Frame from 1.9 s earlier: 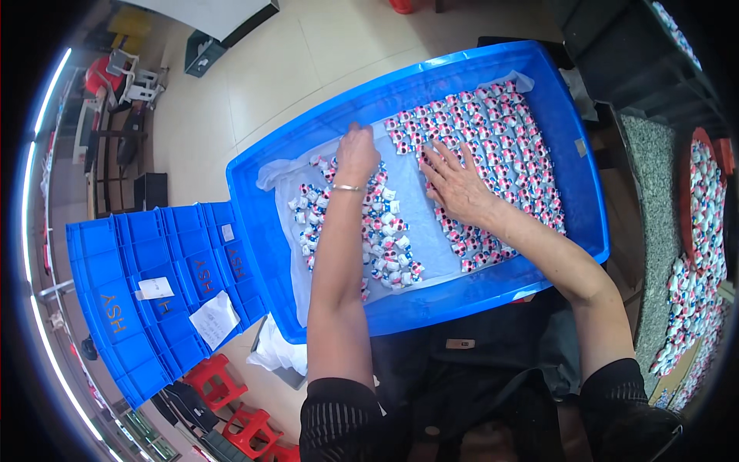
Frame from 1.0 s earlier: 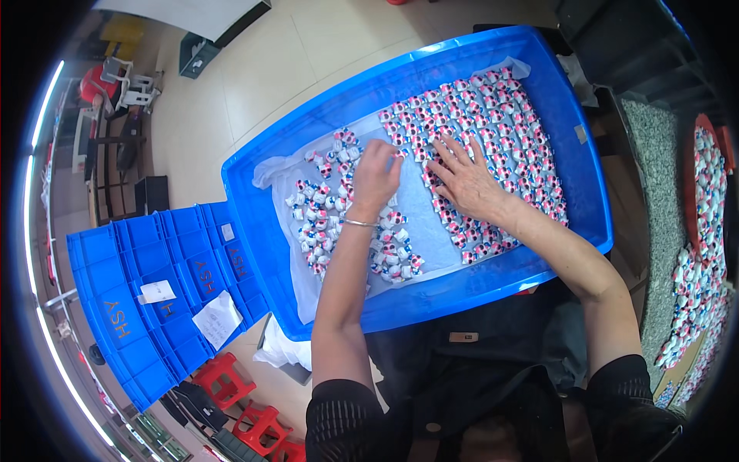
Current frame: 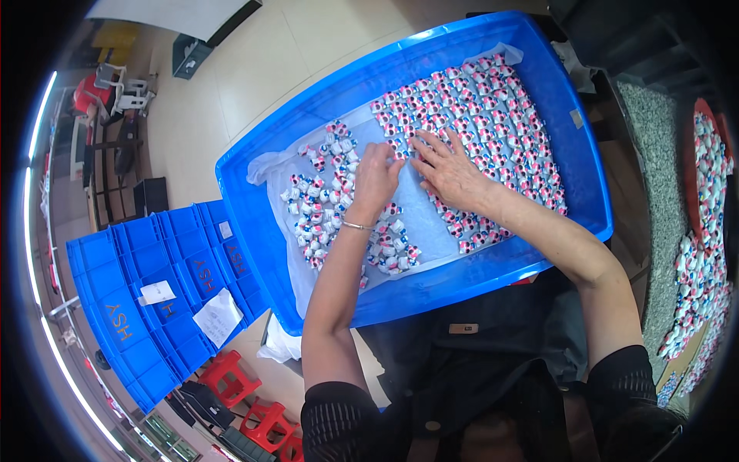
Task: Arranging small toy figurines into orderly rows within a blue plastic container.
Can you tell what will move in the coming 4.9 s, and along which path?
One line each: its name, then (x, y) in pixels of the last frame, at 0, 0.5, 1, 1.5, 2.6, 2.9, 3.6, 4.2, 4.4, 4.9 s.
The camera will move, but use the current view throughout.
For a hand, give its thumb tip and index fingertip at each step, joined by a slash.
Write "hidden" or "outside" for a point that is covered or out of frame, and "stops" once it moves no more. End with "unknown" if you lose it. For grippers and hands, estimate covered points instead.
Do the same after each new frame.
small white, pink and blue figurine: hidden (374, 159) (383, 158) (405, 165) stops
small white, pink and blue figurine: hidden hidden hidden hidden (406, 194) (407, 188) (409, 177) stops
small white, pink and blue figurine: hidden hidden hidden hidden hidden hidden (398, 214) (416, 190) stops
left hand: (398, 162)/(390, 152) (368, 152)/(362, 138) (381, 164)/(383, 150) (387, 177)/(387, 165) (405, 200)/(408, 188) (400, 197)/(405, 186) (390, 218)/(394, 206) (399, 204)/(398, 191) (392, 234)/(400, 225) (398, 229)/(412, 220)
right hand: (424, 184)/(414, 160) (427, 182)/(418, 157) (440, 190)/(433, 164) (446, 192)/(437, 164) (447, 194)/(439, 167) (447, 196)/(438, 172) (441, 195)/(432, 177) (450, 196)/(437, 177) (447, 193)/(436, 173) (457, 204)/(445, 185)

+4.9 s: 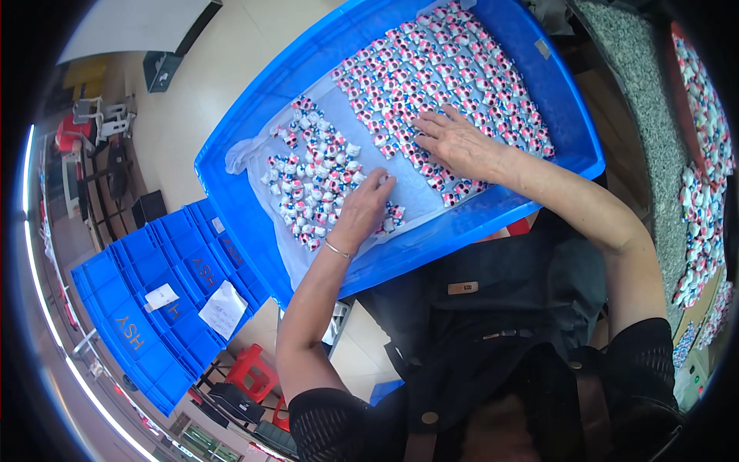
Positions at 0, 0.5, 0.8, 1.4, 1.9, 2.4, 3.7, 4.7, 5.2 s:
small white, pink and blue figurine: (383, 180) (396, 168) (396, 168) (396, 162) (397, 161) (397, 161) (397, 161) hidden hidden
left hand: (380, 193)/(392, 181) (385, 182)/(384, 170) (382, 213)/(391, 199) (405, 189)/(412, 178) (405, 190)/(408, 182) (387, 207)/(396, 201) (399, 198)/(401, 188) (412, 213)/(430, 208) (374, 219)/(385, 213)
right hand: (434, 158)/(419, 140) (442, 160)/(426, 142) (446, 161)/(430, 144) (447, 172)/(434, 155) (447, 173)/(436, 159) (449, 169)/(440, 158) (447, 176)/(444, 167) (449, 173)/(448, 169) (448, 169)/(445, 164)

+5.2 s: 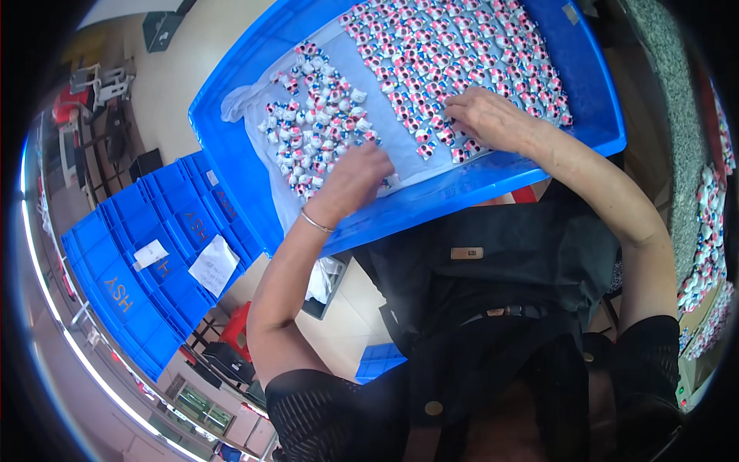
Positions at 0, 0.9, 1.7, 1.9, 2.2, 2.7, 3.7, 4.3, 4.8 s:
small white, pink and blue figurine: hidden hidden (332, 163) (311, 144) (305, 52) (313, 44) (329, 30) stops
small white, pink and blue figurine: hidden hidden hidden hidden hidden hidden (302, 48) (333, 42) (338, 40)
left hand: (376, 172)/(388, 166) (427, 179)/(437, 170) (358, 145)/(349, 148) (335, 124)/(327, 127) (314, 62)/(311, 55) (320, 60)/(328, 53) (306, 51)/(301, 47) (342, 44)/(332, 38) (319, 54)/(314, 47)
right hand: (458, 125)/(456, 119) (455, 130)/(453, 125) (443, 169)/(435, 170) (446, 166)/(438, 164) (400, 141)/(381, 110) (374, 90)/(367, 56) (360, 57)/(347, 31) (372, 63)/(358, 35) (373, 70)/(356, 47)

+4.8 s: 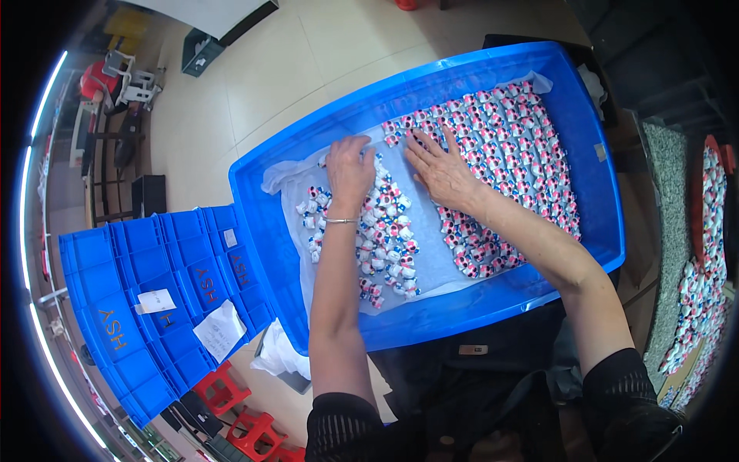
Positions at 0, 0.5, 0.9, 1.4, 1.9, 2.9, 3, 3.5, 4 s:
small white, pink and blue figurine: hidden hidden (377, 151) (400, 162) (398, 150) stops
small white, pink and blue figurine: hidden hidden hidden hidden (382, 180) (402, 162) stops
left hand: (371, 148)/(366, 139) (364, 151)/(363, 145) (373, 160)/(375, 146) (396, 171)/(401, 156) (378, 182)/(380, 173) (402, 173)/(395, 162) (397, 179)/(388, 164) (371, 194)/(362, 179) (402, 180)/(397, 172)
right hand: (416, 177)/(406, 150) (427, 187)/(416, 162) (430, 200)/(418, 174) (439, 200)/(428, 175) (443, 200)/(432, 177) (448, 204)/(434, 181) (449, 204)/(436, 183) (444, 207)/(432, 186) (428, 192)/(424, 196)

